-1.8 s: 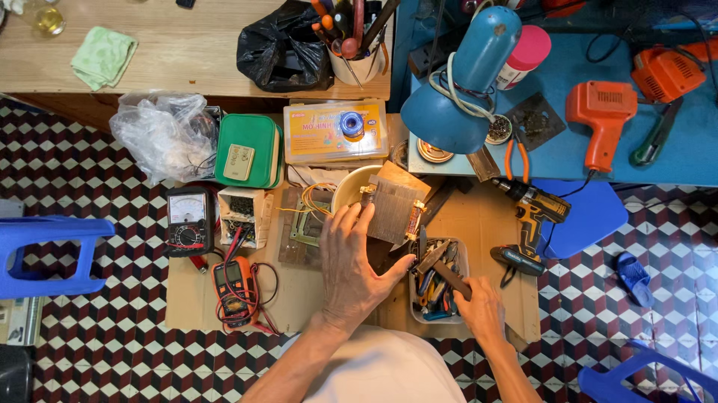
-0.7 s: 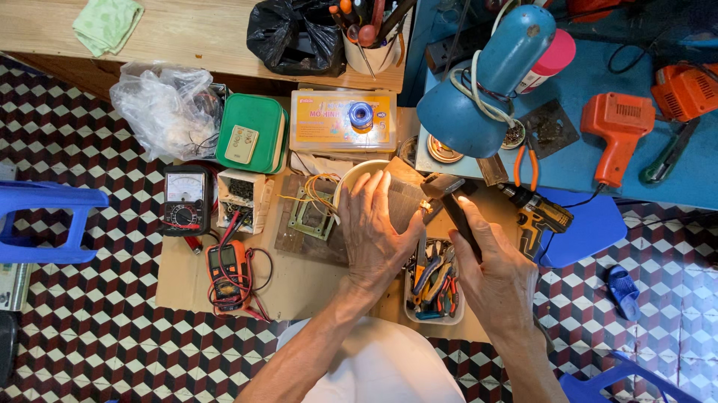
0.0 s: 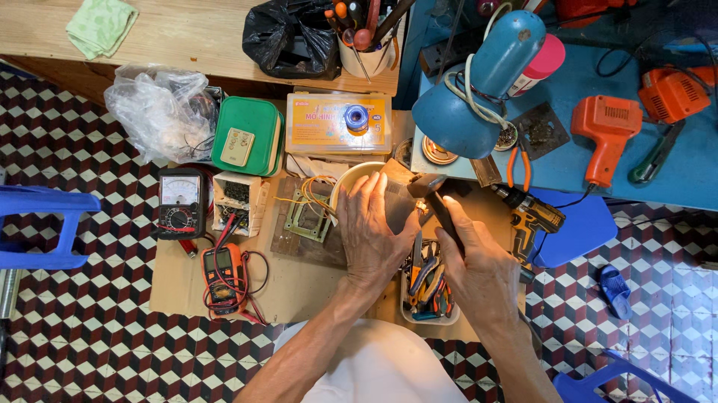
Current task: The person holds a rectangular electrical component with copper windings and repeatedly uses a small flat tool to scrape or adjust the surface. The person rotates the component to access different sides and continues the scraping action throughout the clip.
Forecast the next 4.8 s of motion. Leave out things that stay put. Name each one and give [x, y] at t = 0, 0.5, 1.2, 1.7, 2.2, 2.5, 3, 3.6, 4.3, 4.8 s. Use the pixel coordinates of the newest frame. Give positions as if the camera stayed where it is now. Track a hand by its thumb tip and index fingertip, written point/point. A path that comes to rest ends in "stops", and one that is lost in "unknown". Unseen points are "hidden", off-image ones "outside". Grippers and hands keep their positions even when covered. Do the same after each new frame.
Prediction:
wooden-handled hammer: [440, 209] [421, 205] [462, 266] hidden hidden hidden [459, 306] stops
transformer with copper windings: [396, 204] [391, 205] [418, 199] hidden hidden hidden [389, 230] [389, 230] [400, 229] [402, 205]
small black and silver motor: hidden hidden outside outside outside outside [491, 296] [517, 313] outside hidden
left hand: [415, 215]/[380, 175] [415, 219]/[383, 175] [440, 214]/[398, 162] [462, 151]/[458, 115] [411, 176]/[410, 143] [447, 166]/[452, 130] [474, 293]/[475, 260] [466, 318]/[504, 279] [411, 262]/[368, 209] [337, 236]/[327, 219]
right hand: [440, 234]/[450, 199] [424, 227]/[432, 192] [464, 253]/[476, 242] outside outside [593, 70]/[623, 4] [504, 284]/[505, 249] [550, 238]/[517, 244] outside [499, 187]/[504, 175]

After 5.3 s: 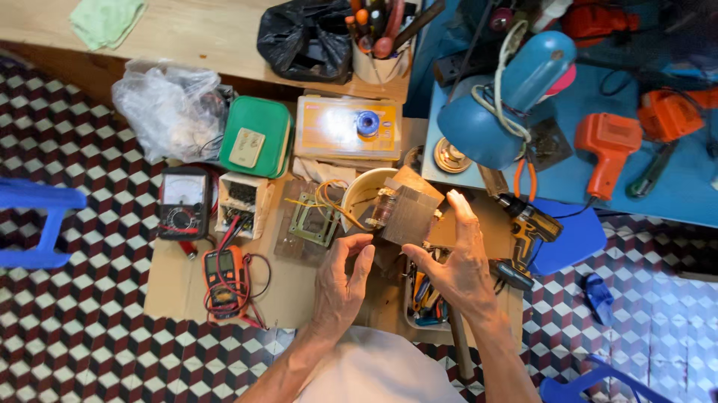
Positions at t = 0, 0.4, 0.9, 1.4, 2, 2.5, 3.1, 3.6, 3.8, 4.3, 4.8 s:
thin dark metal strip: hidden hidden hidden hidden hidden hidden [492, 190] [387, 268] [396, 261] [462, 241] [459, 209]
left hand: [374, 252]/[366, 235] [399, 260]/[432, 190] [409, 267]/[426, 174] [411, 262]/[420, 173] [408, 263]/[410, 174] [409, 264]/[408, 173] [408, 265]/[404, 174] [387, 266]/[397, 263] [391, 261]/[397, 265] [355, 260]/[361, 266] [371, 245]/[361, 260]
right hand: [410, 249]/[455, 195] [501, 211]/[512, 206] [484, 181]/[497, 176] [486, 178]/[495, 180] [493, 182]/[498, 182] [486, 185]/[497, 179] [502, 201]/[493, 203] [411, 291]/[401, 286] [418, 288]/[416, 284] [489, 265]/[488, 263] [478, 214]/[483, 202]

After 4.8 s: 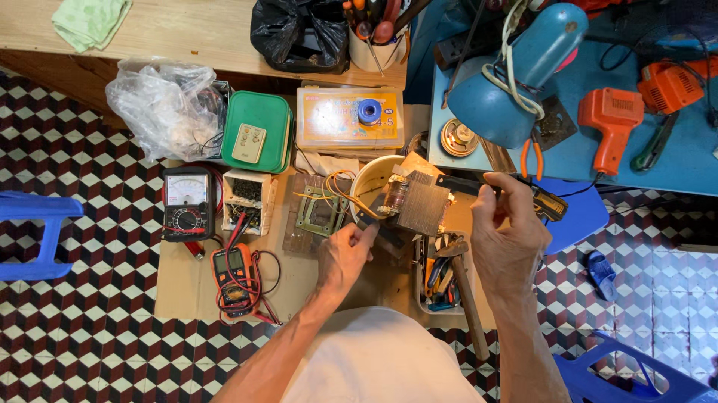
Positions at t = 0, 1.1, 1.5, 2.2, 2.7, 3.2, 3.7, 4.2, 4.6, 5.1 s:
thin dark metal strip: [466, 186] [453, 178] [451, 179] [440, 173] hidden hidden hidden hidden hidden hidden
left hand: [377, 230]/[367, 245] [423, 217]/[403, 203] [422, 216]/[402, 204] [427, 208]/[421, 156] [432, 206]/[432, 155] [432, 208]/[437, 164] [426, 218]/[434, 174] [430, 215]/[432, 171] [419, 235]/[436, 157] [424, 230]/[436, 163]
right hand: [484, 190]/[489, 178] [465, 180]/[469, 174] [464, 179]/[468, 174] [445, 169]/[449, 169] [436, 166]/[443, 164] [438, 170]/[446, 179] [428, 183]/[438, 184] [432, 251]/[447, 248] [392, 254]/[402, 233] [400, 261]/[401, 247]

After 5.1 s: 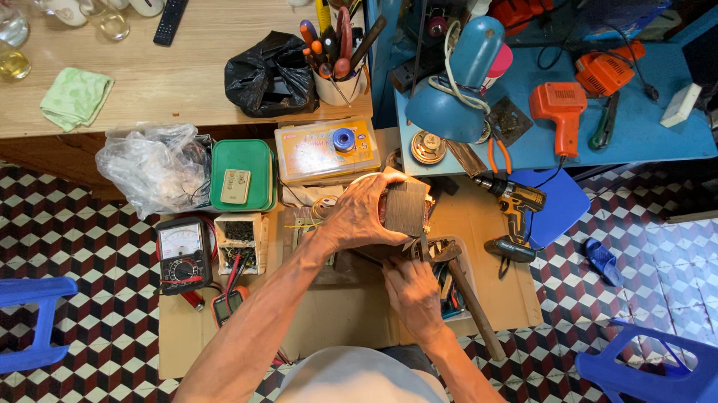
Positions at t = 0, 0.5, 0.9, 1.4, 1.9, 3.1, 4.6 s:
thin dark metal strip: hidden [450, 218] [431, 187] [423, 183] [423, 186] [420, 191] [410, 187]
right hand: [389, 275]/[388, 261] [455, 253]/[461, 232] [447, 182]/[454, 185] [434, 180]/[441, 186] [433, 182]/[441, 190] [428, 189]/[435, 197] [413, 165]/[414, 175]

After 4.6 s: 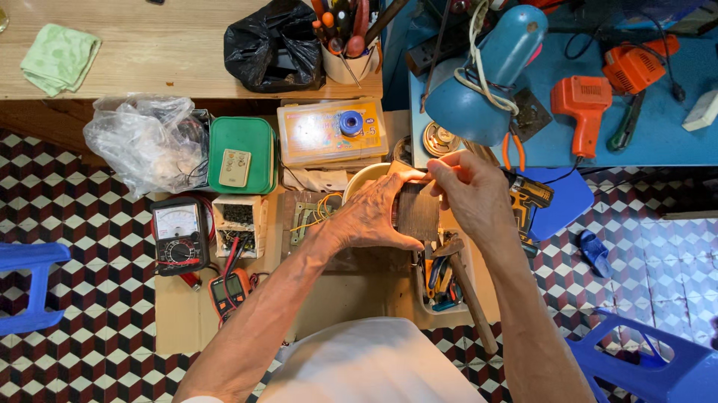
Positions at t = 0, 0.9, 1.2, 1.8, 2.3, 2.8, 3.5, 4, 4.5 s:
thin dark metal strip: hidden hidden hidden hidden hidden hidden [460, 206] [437, 188] [430, 187]
right hand: [433, 163]/[432, 172] [419, 183]/[443, 160] [430, 180]/[440, 168] [477, 155]/[489, 153] [478, 165]/[488, 157] [492, 156]/[494, 159] [480, 195]/[481, 197] [453, 180]/[459, 171] [441, 182]/[445, 175]

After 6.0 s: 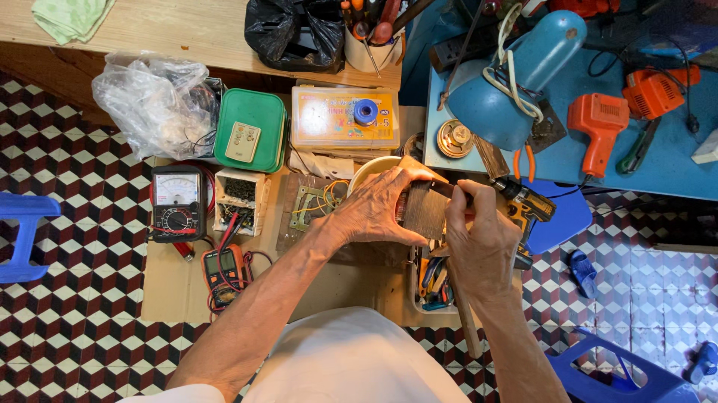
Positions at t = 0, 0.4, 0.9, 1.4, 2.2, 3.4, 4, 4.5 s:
right hand: [454, 193]/[462, 187] [454, 191]/[463, 186] [456, 195]/[464, 192] [445, 191]/[455, 192] [445, 165]/[440, 161] [432, 186]/[434, 166] [438, 185]/[431, 180] [432, 186]/[438, 169]

